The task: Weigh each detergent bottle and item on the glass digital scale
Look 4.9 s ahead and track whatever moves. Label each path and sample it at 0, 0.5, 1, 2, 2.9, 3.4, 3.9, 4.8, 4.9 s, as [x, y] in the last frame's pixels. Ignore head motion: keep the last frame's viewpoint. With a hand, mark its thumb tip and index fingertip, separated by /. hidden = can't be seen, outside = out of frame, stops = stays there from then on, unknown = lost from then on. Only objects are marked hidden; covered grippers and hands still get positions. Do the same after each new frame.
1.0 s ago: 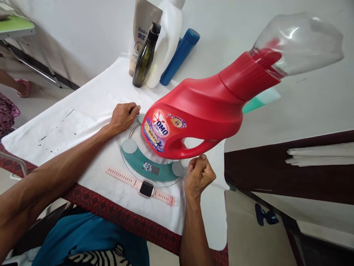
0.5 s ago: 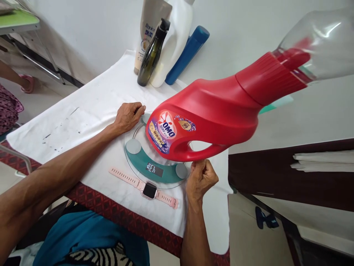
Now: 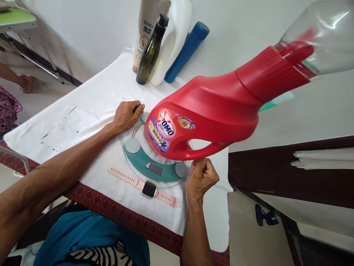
red OMO detergent bottle: [207, 115] [199, 120] [204, 112] [139, 51] stops
green Paodudu detergent bottle: [274, 103] [274, 103] [274, 103] [274, 103] [242, 95] [295, 104] [214, 120] [216, 105] [216, 105]
left hand: [142, 106]/[140, 115] [142, 106]/[139, 116] [142, 107]/[139, 117] [143, 107]/[134, 116] [145, 106]/[133, 113] [143, 108]/[132, 114] stops
right hand: [202, 155]/[193, 168] [208, 144]/[201, 144] [218, 112]/[221, 142] [151, 40]/[150, 62] [259, 85]/[250, 104] [331, 112]/[303, 139] [249, 125]/[228, 152] [221, 159]/[197, 171] [219, 158]/[197, 170]

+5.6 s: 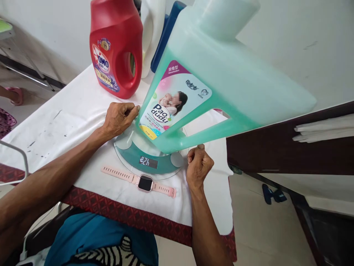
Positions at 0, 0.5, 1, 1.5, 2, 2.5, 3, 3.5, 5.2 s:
green Paodudu detergent bottle: [199, 89] [199, 89] [199, 89] [197, 95] [190, 100] [211, 59] [98, 55] [100, 64] [94, 55]
pack of wet wipes: hidden hidden hidden hidden hidden hidden [198, 78] [198, 78] [238, 100]
left hand: [136, 108]/[127, 120] [136, 107]/[129, 120] [137, 108]/[128, 120] [135, 108]/[125, 119] [135, 109]/[125, 119] [135, 112]/[133, 124] [158, 188]/[134, 190] [132, 157]/[112, 162] [128, 125]/[128, 125]
right hand: [203, 143]/[189, 160] [198, 143]/[189, 159] [195, 143]/[188, 159] [227, 136]/[207, 121] [205, 104]/[215, 126] [245, 40]/[273, 94] outside/[129, 43] [103, 15]/[122, 69] [235, 106]/[240, 108]

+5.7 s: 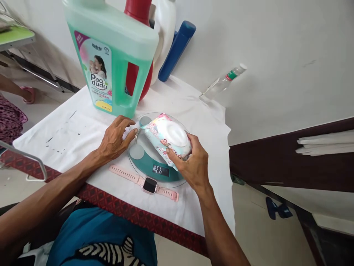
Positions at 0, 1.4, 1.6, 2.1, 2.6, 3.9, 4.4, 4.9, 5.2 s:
pack of wet wipes: [168, 138] [169, 141] [169, 141] [169, 139] [102, 122] [90, 119] stops
clear plastic bottle with green label: [221, 83] [221, 83] [221, 83] [221, 83] [221, 83] hidden [235, 96] [180, 130] [184, 128]
left hand: [135, 130]/[135, 125] [138, 134]/[134, 141] [138, 135]/[133, 142] [143, 143]/[134, 151] [162, 196]/[147, 186] unknown
right hand: [168, 149]/[182, 135] [211, 155]/[196, 168] [193, 154]/[200, 145] [163, 145]/[181, 141] [99, 136]/[116, 115] unknown

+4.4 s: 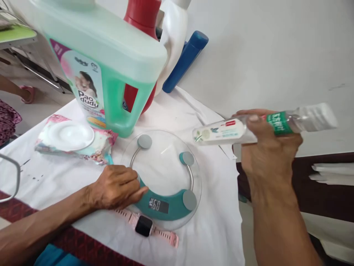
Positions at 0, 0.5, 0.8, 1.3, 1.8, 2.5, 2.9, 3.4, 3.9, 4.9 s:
clear plastic bottle with green label: [254, 128] [183, 165] [188, 161] [188, 161] [188, 161] [188, 161] [188, 161] [188, 161] [182, 166] [187, 70]
left hand: [145, 186]/[132, 197] [138, 185]/[123, 191] [137, 187]/[123, 189] [140, 184]/[124, 190] [142, 187]/[125, 192] [143, 188]/[126, 194] [143, 188]/[125, 192] [142, 186]/[126, 191] [141, 194]/[129, 194] [150, 191]/[137, 195]
right hand: [244, 117]/[246, 117] [166, 165]/[170, 156] [264, 207]/[208, 165] [228, 188]/[205, 178] [216, 182]/[203, 177] [209, 179]/[203, 177] [206, 179]/[202, 178] [208, 181]/[203, 179] [177, 163]/[191, 147] [176, 64]/[182, 72]

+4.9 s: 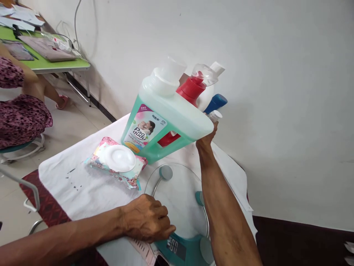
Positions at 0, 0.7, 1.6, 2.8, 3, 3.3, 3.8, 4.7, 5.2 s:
pack of wet wipes: [117, 162] [114, 161] [192, 187] [197, 207] [197, 207] [197, 207] [197, 207] [245, 181] [238, 171]
clear plastic bottle with green label: [212, 118] [198, 128] stops
right hand: [204, 113]/[207, 119] [106, 183]/[122, 150] [174, 210]/[205, 182] [243, 240]/[228, 236] [241, 239]/[227, 235] [239, 237]/[226, 234] [229, 243]/[241, 228] [235, 177]/[256, 181] unknown

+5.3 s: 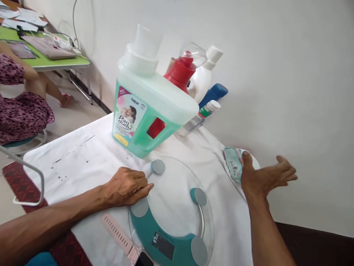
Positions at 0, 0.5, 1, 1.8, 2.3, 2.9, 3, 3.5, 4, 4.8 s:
green Paodudu detergent bottle: [149, 109] [150, 111] [156, 104] [257, 223] [264, 202] [264, 202] [264, 202] [264, 202] [264, 202] hidden
left hand: [152, 184]/[138, 194] [150, 185]/[139, 189] [150, 183]/[140, 185] [145, 174]/[131, 183] [145, 178]/[130, 186] [148, 179]/[130, 187] [148, 180]/[130, 187] [148, 180]/[129, 186] [147, 180]/[130, 186] [146, 177]/[129, 185]
right hand: [240, 149]/[266, 152] [145, 117]/[155, 127] [127, 98]/[153, 130] outside outside/[253, 259] [263, 249]/[238, 264] [260, 247]/[238, 264] [248, 241]/[233, 261] [242, 239]/[232, 261] unknown

